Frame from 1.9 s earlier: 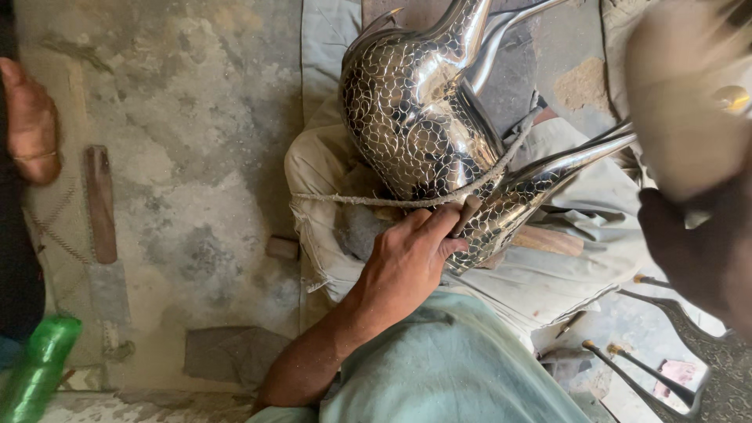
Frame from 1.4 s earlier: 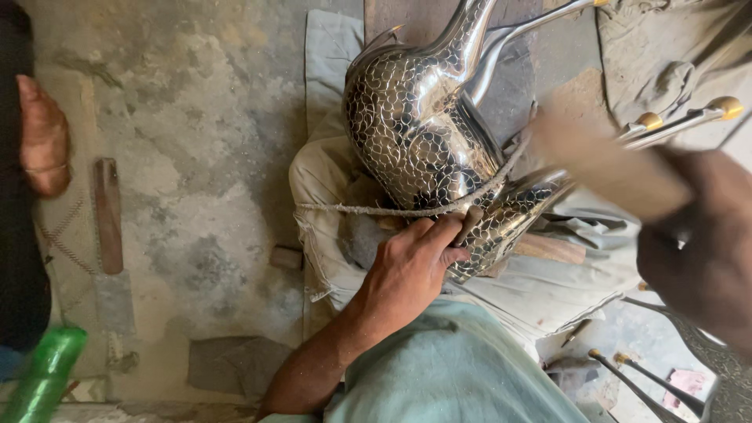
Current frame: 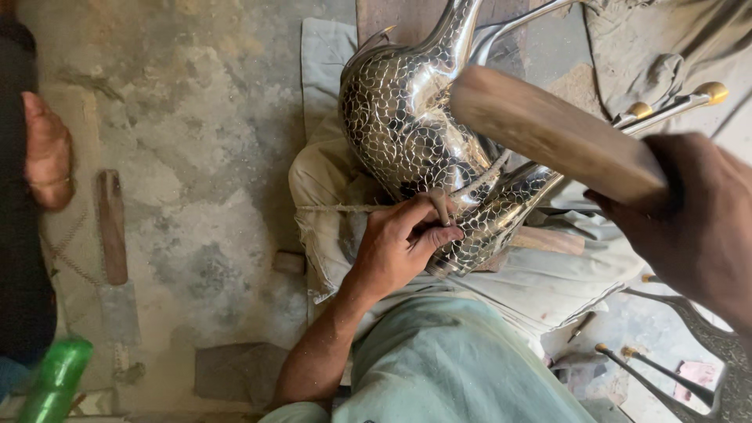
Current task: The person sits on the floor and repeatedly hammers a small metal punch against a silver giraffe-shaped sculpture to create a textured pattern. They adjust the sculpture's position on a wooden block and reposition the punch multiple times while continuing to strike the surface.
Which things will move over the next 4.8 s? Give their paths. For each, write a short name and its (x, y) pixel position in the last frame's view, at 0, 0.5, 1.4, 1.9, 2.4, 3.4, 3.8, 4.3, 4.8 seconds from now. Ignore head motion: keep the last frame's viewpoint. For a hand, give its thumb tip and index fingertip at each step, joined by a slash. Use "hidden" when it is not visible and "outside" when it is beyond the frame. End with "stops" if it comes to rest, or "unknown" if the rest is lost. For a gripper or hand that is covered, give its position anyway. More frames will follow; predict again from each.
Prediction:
thick wooden mallet bar: (582, 147) (522, 169) (494, 159) (483, 181) (471, 155) (523, 199) (622, 161) (576, 171) (590, 145)
right hand: (599, 199)/(648, 151) (589, 170)/(592, 149) (573, 183)/(579, 157) (562, 188)/(568, 154) (546, 202)/(558, 152) (606, 218)/(590, 165) (618, 218)/(648, 144) (643, 203)/(627, 139) (627, 200)/(622, 132)

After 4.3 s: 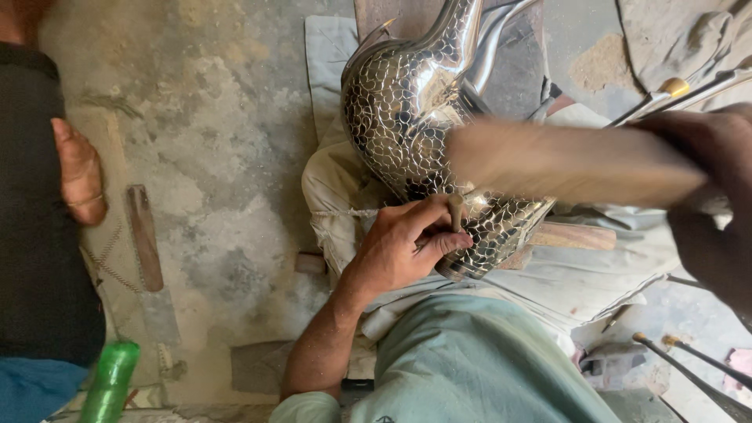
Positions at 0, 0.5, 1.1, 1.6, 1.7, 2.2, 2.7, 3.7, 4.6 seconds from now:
thick wooden mallet bar: (599, 165) (617, 135) (635, 147) (694, 117) (583, 186) (584, 188) (586, 191) (590, 210) (654, 272)
small metal punch: (456, 216) (456, 220) (455, 219) (458, 219) (457, 222) (458, 224) (458, 224) (458, 220) (403, 260)
left hand: (468, 243)/(460, 215) (468, 244)/(457, 221) (467, 246)/(457, 220) (469, 245)/(459, 219) (472, 245)/(455, 224) (472, 246)/(457, 224) (471, 246)/(459, 223) (465, 241)/(455, 220) (428, 274)/(413, 257)
right hand: (678, 196)/(656, 127) (659, 194)/(650, 119) (667, 198)/(663, 134) (635, 182)/(648, 120) (645, 201)/(637, 144) (652, 196)/(634, 148) (663, 194)/(632, 152) (685, 251)/(662, 187) (612, 260)/(632, 249)

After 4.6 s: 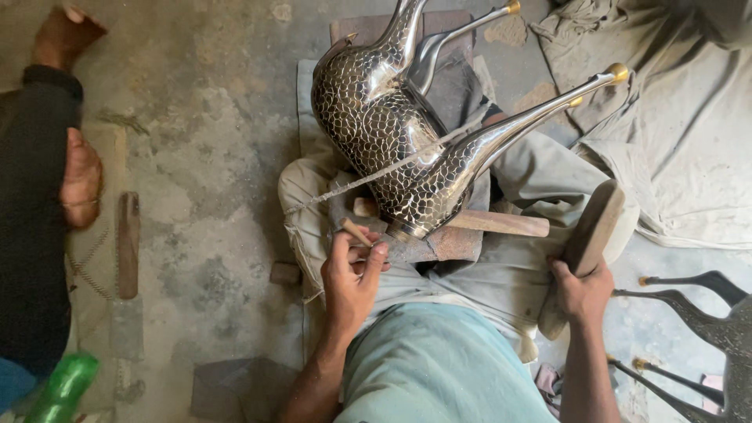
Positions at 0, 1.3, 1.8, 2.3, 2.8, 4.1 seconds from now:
thick wooden mallet bar: (584, 253) (575, 245) (573, 247) (472, 284) stops
small metal punch: (361, 235) (374, 207) (368, 216) (467, 319) (468, 228) (488, 279)
light wooden support stick: (464, 220) (464, 220) (464, 220) (464, 220) (451, 224) (451, 195)
small gray sharpening stone: (284, 274) (284, 274) (284, 274) (284, 274) (282, 274) (463, 251)
left hand: (382, 247)/(370, 234) (379, 207)/(381, 203) (375, 220)/(376, 211) (452, 321)/(459, 312) (291, 273)/(263, 245) (461, 267)/(453, 222)
right hand: (553, 251)/(571, 242) (545, 247)/(561, 246) (547, 249)/(562, 243) (481, 312)/(454, 303) (457, 234)/(467, 212) (490, 292)/(490, 266)

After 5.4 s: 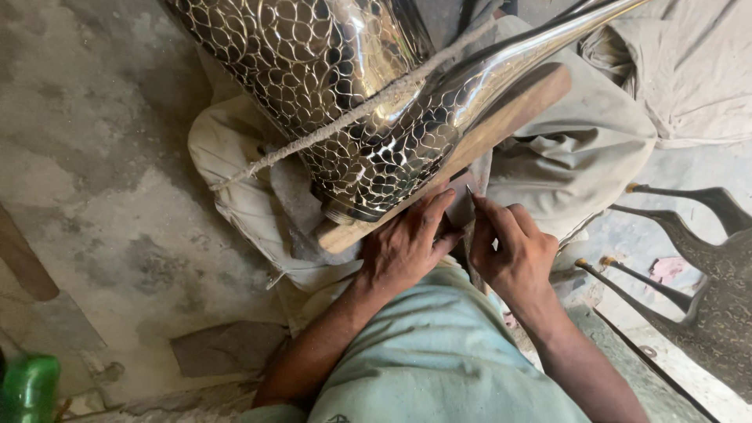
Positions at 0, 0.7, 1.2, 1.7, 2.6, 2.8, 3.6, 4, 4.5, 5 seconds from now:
small metal punch: (479, 206) (482, 204) (486, 223) (487, 218) (487, 207) (489, 222) (504, 234) (492, 230) (483, 215) (482, 203)
right hand: (487, 225)/(480, 207) (491, 221)/(481, 209) (491, 221)/(484, 209) (492, 221)/(484, 209) (495, 219)/(488, 208) (497, 222)/(488, 211) (497, 241)/(506, 219) (495, 245)/(494, 222) (490, 221)/(481, 204) (489, 217)/(481, 200)

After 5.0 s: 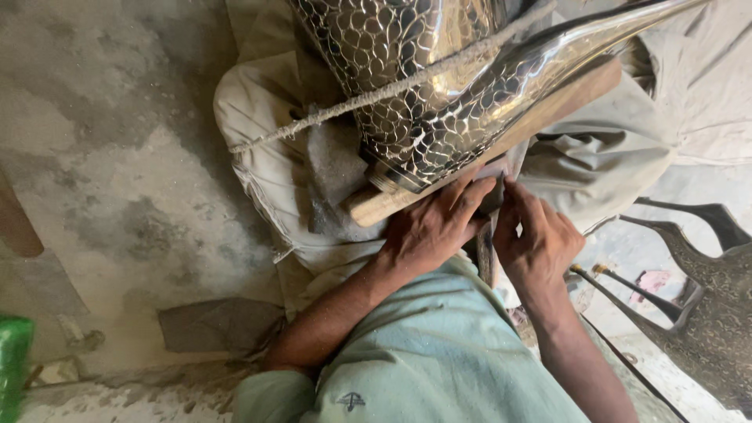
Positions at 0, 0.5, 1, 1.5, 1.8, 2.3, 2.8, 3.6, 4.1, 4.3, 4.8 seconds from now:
thick wooden mallet bar: (485, 256) (485, 256) (485, 256) (485, 256) (485, 256) (485, 256) (485, 256) (485, 256) (485, 256) (485, 256) (483, 207)
small metal punch: (510, 193) (513, 211) (514, 197) (515, 190) (513, 182) (652, 52) (603, 10) (554, 96) (558, 280) (510, 309) (342, 292)
silver giraffe sculpture: (414, 56) (414, 56) (414, 56) (414, 56) (414, 56) (414, 56) (416, 54) (387, 68) stops
small gray sharpening stone: (492, 188) (494, 186) (492, 189) (492, 188) (490, 187) (380, 247) (246, 249) (293, 279) (293, 279) (293, 279) hidden
left hand: (479, 223)/(489, 180) (483, 220)/(490, 178) (481, 220)/(492, 175) (484, 220)/(493, 175) (489, 220)/(492, 176) (389, 269)/(358, 245) (266, 226)/(232, 216) (342, 181)/(306, 145) (409, 278)/(394, 262) (469, 333)/(487, 310) (316, 303)/(314, 263)
right hand: (515, 208)/(510, 189) (519, 206)/(514, 192) (516, 203)/(512, 192) (518, 201)/(515, 189) (520, 182)/(519, 165) (661, 65)/(608, 77) (608, 7)/(543, 36) (574, 95)/(512, 108) (579, 262)/(554, 253) (530, 319)/(528, 293) (462, 221)/(496, 185)

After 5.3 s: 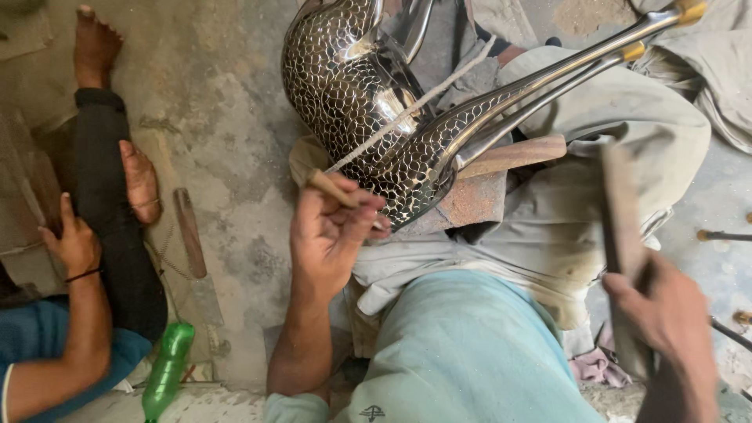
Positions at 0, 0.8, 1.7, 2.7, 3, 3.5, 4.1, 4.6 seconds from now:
thick wooden mallet bar: (626, 261) (626, 178) (644, 173) (594, 183) (671, 167) (711, 182) (587, 204) (602, 226)
small metal punch: (343, 197) (465, 182) (470, 182) (476, 186) (477, 187) (477, 189) (471, 192) (466, 194)
left hand: (368, 208)/(353, 180) (461, 200)/(466, 167) (465, 202)/(471, 162) (466, 206)/(473, 172) (470, 207)/(482, 169) (469, 208)/(479, 172) (461, 211)/(477, 172) (452, 214)/(474, 174)
right hand: (607, 279)/(634, 260) (636, 215)/(669, 160) (640, 205)/(685, 149) (649, 205)/(659, 155) (636, 221)/(646, 175) (639, 223)/(654, 175) (638, 233)/(666, 165) (647, 242)/(661, 188)

